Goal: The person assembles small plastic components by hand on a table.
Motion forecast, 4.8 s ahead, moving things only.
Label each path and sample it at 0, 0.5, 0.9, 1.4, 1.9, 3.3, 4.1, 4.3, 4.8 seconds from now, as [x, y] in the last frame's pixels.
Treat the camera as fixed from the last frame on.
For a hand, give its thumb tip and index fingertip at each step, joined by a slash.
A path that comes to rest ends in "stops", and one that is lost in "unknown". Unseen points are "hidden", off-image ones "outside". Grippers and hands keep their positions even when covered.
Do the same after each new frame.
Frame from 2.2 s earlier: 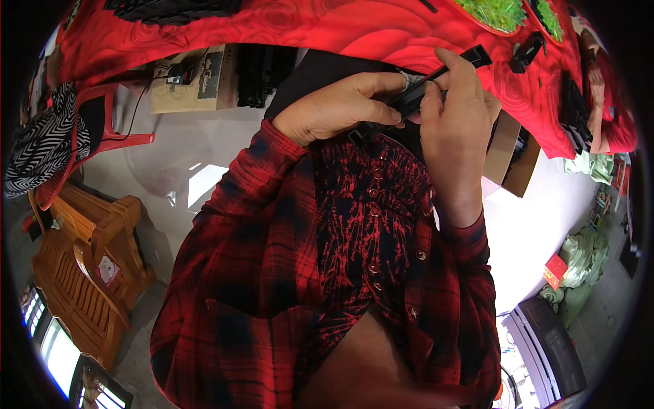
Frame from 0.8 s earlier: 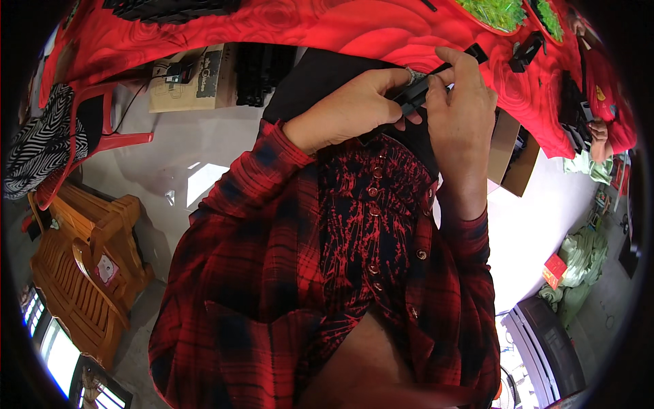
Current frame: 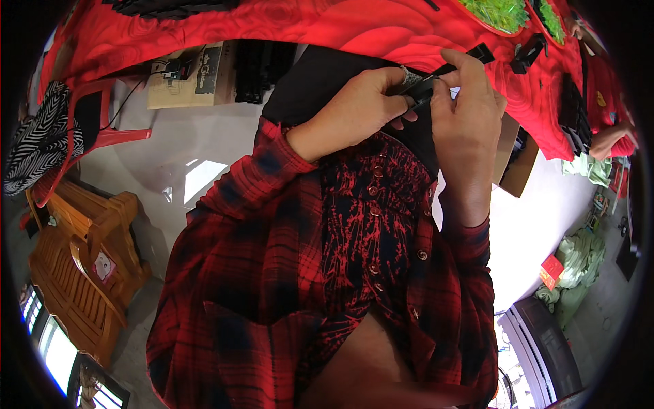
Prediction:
left hand: [409, 104]/[419, 98] [413, 98]/[425, 95] [408, 97]/[420, 95] [414, 96]/[418, 92] [416, 98]/[408, 103] [411, 93]/[408, 91] [409, 88]/[399, 97] stops
right hand: [444, 84]/[448, 56] [442, 78]/[445, 57] [441, 70]/[444, 54] [443, 73]/[443, 53] [435, 81]/[440, 63] [434, 100]/[430, 78] [447, 98]/[440, 80] [468, 93]/[464, 78] [454, 75]/[485, 56]

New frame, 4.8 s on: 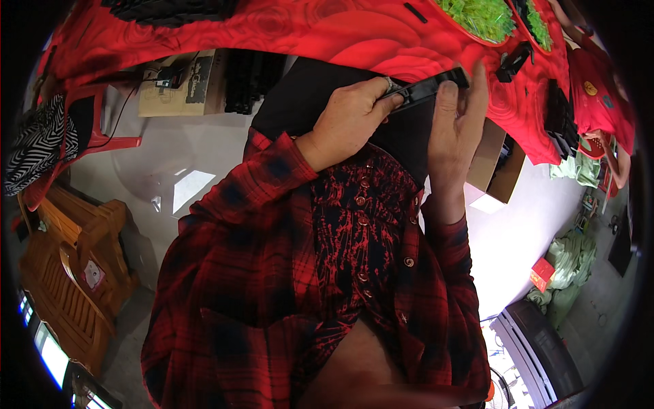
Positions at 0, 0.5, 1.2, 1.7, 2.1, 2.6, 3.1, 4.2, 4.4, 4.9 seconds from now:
long black plastic housing: [407, 96] [408, 98] [413, 94] [404, 86] [405, 85] [407, 76] [391, 62] [366, 30] [368, 35] [391, 62]
left hand: [398, 99]/[387, 104] [397, 103]/[397, 101] [406, 100]/[405, 99] [398, 86]/[393, 92] [397, 85]/[387, 83] [392, 74]/[401, 73] outside [366, 36]/[363, 41] [368, 40]/[365, 45] [387, 65]/[383, 62]
right hand: [440, 86]/[471, 66] [436, 89]/[458, 65] [430, 73]/[460, 55] [454, 82]/[450, 67] [445, 89]/[446, 76] [450, 89]/[454, 72] [451, 87]/[454, 74] [368, 119]/[375, 85] [383, 109]/[377, 86] [489, 11]/outside

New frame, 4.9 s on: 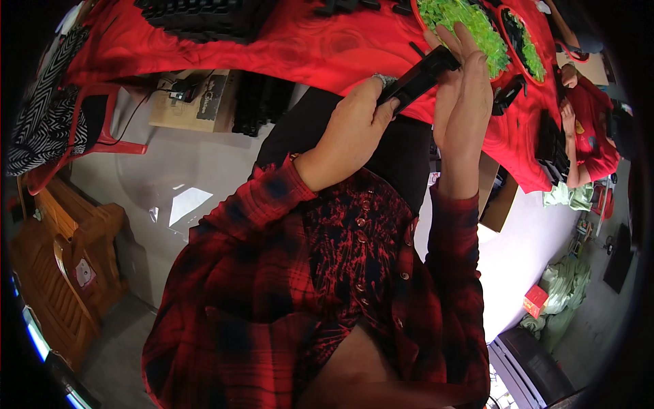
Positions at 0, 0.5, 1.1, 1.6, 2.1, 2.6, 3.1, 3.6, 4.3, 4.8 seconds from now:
long black plastic housing: [394, 98] [402, 102] [408, 108] [407, 106] [387, 104] [397, 72] [381, 63] [387, 87] [388, 117] [383, 110]
left hand: [391, 101]/[388, 98] [400, 107]/[398, 110] [404, 111]/[402, 112] [395, 114]/[400, 106] [388, 88]/[389, 83] [327, 83]/[318, 63] [369, 79]/[379, 66] [377, 97]/[371, 95] [387, 127]/[394, 117] [382, 127]/[384, 116]
right hand: [482, 54]/[453, 28] [489, 57]/[443, 43] [488, 68]/[454, 65] [485, 68]/[459, 64] [442, 93]/[431, 88] [460, 103]/[452, 94] [389, 128]/[397, 115] [389, 132]/[389, 124] [404, 119]/[406, 107] [390, 118]/[399, 104]

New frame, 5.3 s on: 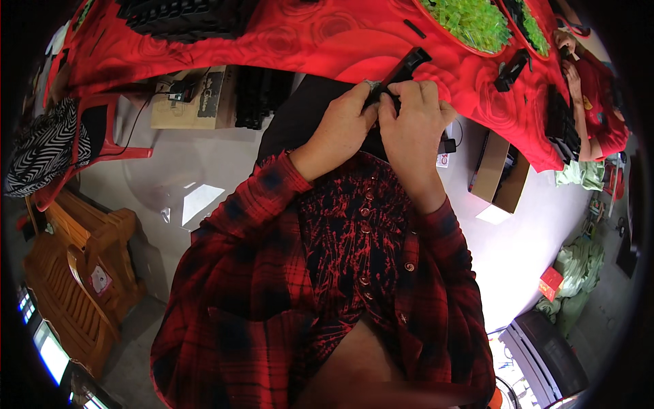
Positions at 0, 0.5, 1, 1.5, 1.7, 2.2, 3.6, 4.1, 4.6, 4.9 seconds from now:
long black plastic housing: [379, 93] [382, 94] [383, 95] [381, 99] [392, 103] [398, 108] [399, 121] [389, 120] [376, 101] [374, 105]
left hand: [381, 106]/[379, 95] [381, 102]/[375, 98] [381, 105]/[375, 96] [377, 102]/[373, 101] [384, 107]/[384, 107] [387, 112]/[387, 109] [394, 132]/[408, 122] [389, 110]/[405, 120] [373, 102]/[382, 109] [374, 109]/[381, 107]
right hand: [388, 97]/[394, 91] [391, 98]/[393, 95] [393, 99]/[397, 96] [423, 86]/[451, 70] [431, 75]/[438, 64] [436, 80]/[439, 68] [437, 75]/[440, 58] [422, 82]/[452, 64] [386, 108]/[390, 96] [382, 110]/[389, 99]

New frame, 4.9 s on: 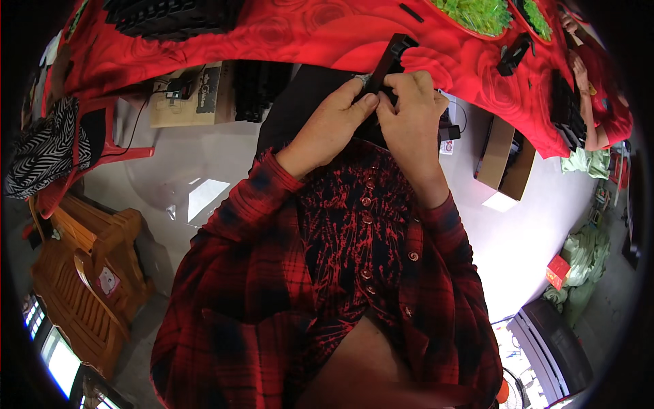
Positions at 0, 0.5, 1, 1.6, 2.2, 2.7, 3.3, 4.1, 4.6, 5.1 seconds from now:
long black plastic housing: [372, 92] [371, 92] [364, 91] [364, 94] [364, 96] [367, 99] [377, 101] [383, 122] [375, 114] [373, 107]
left hand: [372, 96]/[379, 93] [372, 101]/[370, 77] [360, 99]/[352, 80] [363, 104]/[351, 107] [366, 104]/[352, 95] [366, 104]/[352, 100] [365, 102]/[360, 103] [372, 124]/[367, 126] [371, 115]/[371, 122] [362, 123]/[378, 105]
right hand: [380, 96]/[387, 84] [380, 97]/[388, 91] [374, 98]/[380, 96] [371, 98]/[374, 94] [374, 99]/[379, 95] [378, 100]/[382, 97] [414, 70]/[422, 57] [402, 98]/[420, 76] [380, 109]/[408, 70] [389, 78]/[413, 49]

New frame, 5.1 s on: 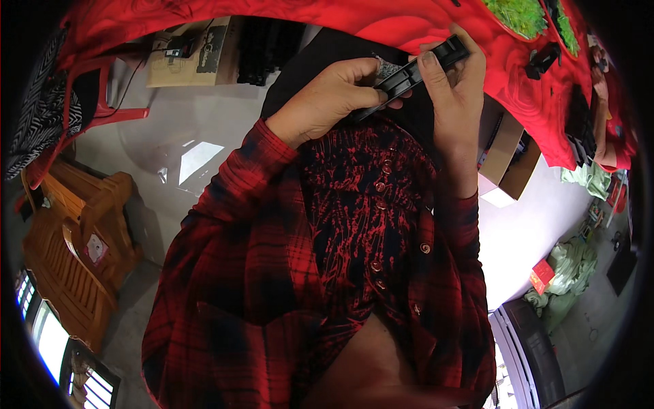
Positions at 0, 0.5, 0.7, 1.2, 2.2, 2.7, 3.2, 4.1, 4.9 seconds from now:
long black plastic housing: [399, 83] [397, 87] [398, 87] [404, 84] [435, 29] [396, 26] [425, 70] [427, 82] [425, 90]
left hand: [385, 97]/[403, 81] [366, 107]/[407, 75] [373, 106]/[408, 77] [393, 93]/[394, 94] [347, 1]/[395, 10] [395, 31]/[408, 33] [412, 75]/[408, 74] [419, 83]/[406, 83] [413, 93]/[407, 82]
right hand: [424, 56]/[450, 31] [431, 50]/[454, 31] [432, 51]/[454, 31] [431, 56]/[459, 38] [474, 85]/[491, 80] [396, 116]/[417, 80] [531, 43]/[487, 1] [522, 45]/[470, 13] [513, 52]/[463, 24]

